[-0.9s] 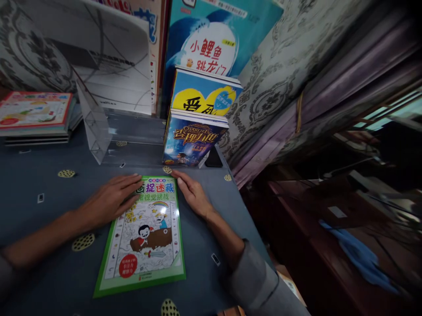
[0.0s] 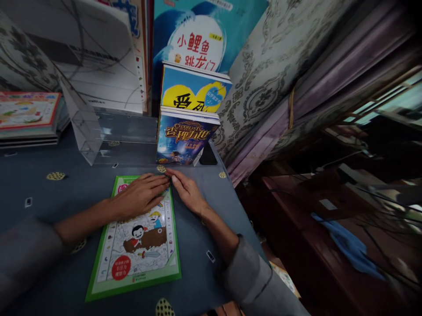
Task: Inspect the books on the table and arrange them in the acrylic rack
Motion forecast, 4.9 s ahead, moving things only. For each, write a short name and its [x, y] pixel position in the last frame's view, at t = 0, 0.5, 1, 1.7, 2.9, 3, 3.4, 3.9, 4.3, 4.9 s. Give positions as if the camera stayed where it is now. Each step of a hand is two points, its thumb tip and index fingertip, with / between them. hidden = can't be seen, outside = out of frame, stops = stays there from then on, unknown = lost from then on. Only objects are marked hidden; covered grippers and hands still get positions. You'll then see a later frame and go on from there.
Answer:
left hand: [164, 197]/[172, 186] [164, 197]/[172, 187] [164, 197]/[173, 187] [163, 199]/[171, 188] [155, 255]/[177, 219] [155, 252]/[176, 217] [151, 221]/[159, 194] [143, 184]/[143, 175] [153, 180]/[159, 175] [158, 179]/[171, 171]
right hand: [171, 177]/[163, 170] [172, 177]/[163, 170] [172, 176]/[163, 170] [173, 176]/[163, 171] [174, 175]/[164, 170] [172, 177]/[162, 172] [167, 183]/[160, 176] [167, 184]/[159, 178] [166, 184]/[159, 178] [168, 184]/[160, 182]

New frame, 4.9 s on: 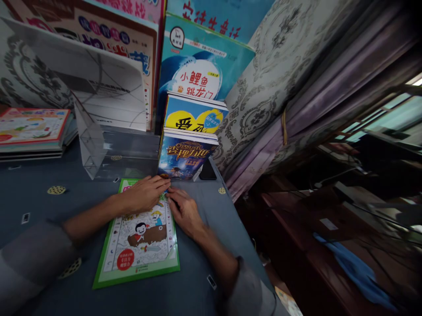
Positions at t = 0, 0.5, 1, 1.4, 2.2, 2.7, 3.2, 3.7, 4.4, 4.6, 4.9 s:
left hand: [157, 194]/[171, 186] [158, 193]/[170, 188] [157, 198]/[169, 193] [161, 211]/[173, 210] [158, 263]/[178, 266] [129, 192]/[140, 188] stops
right hand: [168, 199]/[160, 197] [169, 196]/[164, 205] [174, 190]/[165, 193] [169, 192]/[161, 187] [166, 200]/[159, 190] [166, 201]/[158, 192] [120, 225]/[117, 209] [90, 282]/[88, 257] [124, 250]/[126, 222] [137, 231]/[140, 207] [156, 198]/[156, 185]

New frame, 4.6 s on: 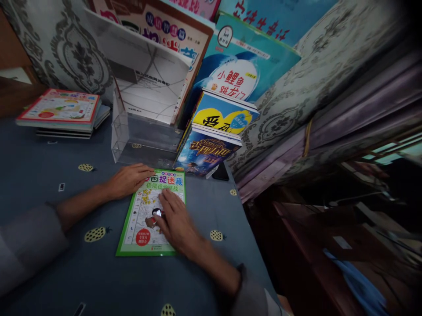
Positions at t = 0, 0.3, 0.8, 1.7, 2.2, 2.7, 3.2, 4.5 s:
left hand: [145, 177]/[156, 176] [146, 177]/[156, 175] [147, 177]/[156, 176] [150, 179]/[158, 175] [165, 184]/[172, 178] [176, 184]/[184, 179] [177, 186]/[185, 183] [144, 181]/[149, 172]
right hand: [153, 215]/[157, 195] [172, 189]/[172, 176] [178, 186]/[177, 174] [180, 185]/[177, 176] [186, 184]/[179, 174] [190, 182]/[183, 170] [189, 180]/[182, 171] [172, 192]/[169, 179]

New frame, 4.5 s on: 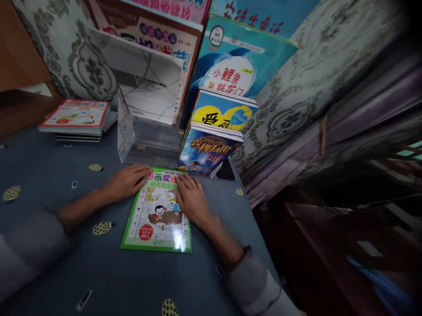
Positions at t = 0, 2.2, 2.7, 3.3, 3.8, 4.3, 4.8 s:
green-bordered children's picture book: [160, 206] [159, 213] [161, 204] [161, 199] [156, 181] [155, 176] [152, 177]
left hand: [148, 179]/[153, 172] [153, 179]/[154, 178] [145, 159]/[150, 161] [144, 225]/[142, 183] [138, 209]/[135, 174] [137, 209]/[133, 171] [137, 207]/[134, 169]
right hand: [175, 190]/[173, 178] [161, 227]/[172, 197] [188, 194]/[185, 183] [171, 209]/[172, 194] [165, 208]/[168, 194] [165, 206]/[167, 193] [166, 206]/[166, 191]

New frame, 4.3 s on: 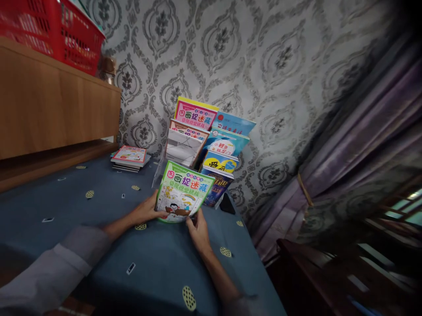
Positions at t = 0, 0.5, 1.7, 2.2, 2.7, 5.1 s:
green-bordered children's picture book: [181, 194] [179, 194] [178, 195] [178, 194] [179, 195] [179, 206]
left hand: [168, 214]/[166, 190] [168, 212]/[167, 189] [168, 212]/[167, 190] [166, 211]/[167, 188] [165, 212]/[168, 190] [156, 215]/[163, 200]
right hand: [186, 216]/[187, 208] [187, 216]/[186, 207] [188, 213]/[195, 200] [189, 214]/[191, 202] [188, 213]/[190, 201] [193, 215]/[192, 208]

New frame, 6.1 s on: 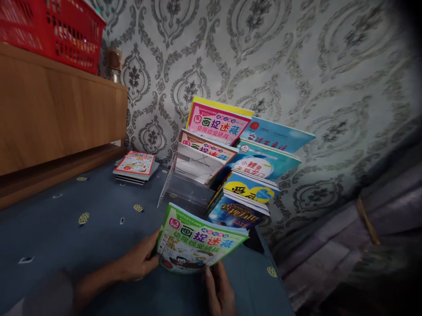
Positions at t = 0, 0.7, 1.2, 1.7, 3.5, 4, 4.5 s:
green-bordered children's picture book: [194, 244] [191, 245] [184, 240] [183, 240] [204, 147] [202, 151] [199, 157]
right hand: [207, 269]/[206, 252] [208, 270]/[206, 253] [206, 273]/[202, 257] [208, 266]/[203, 249] [225, 162]/[222, 161] stops

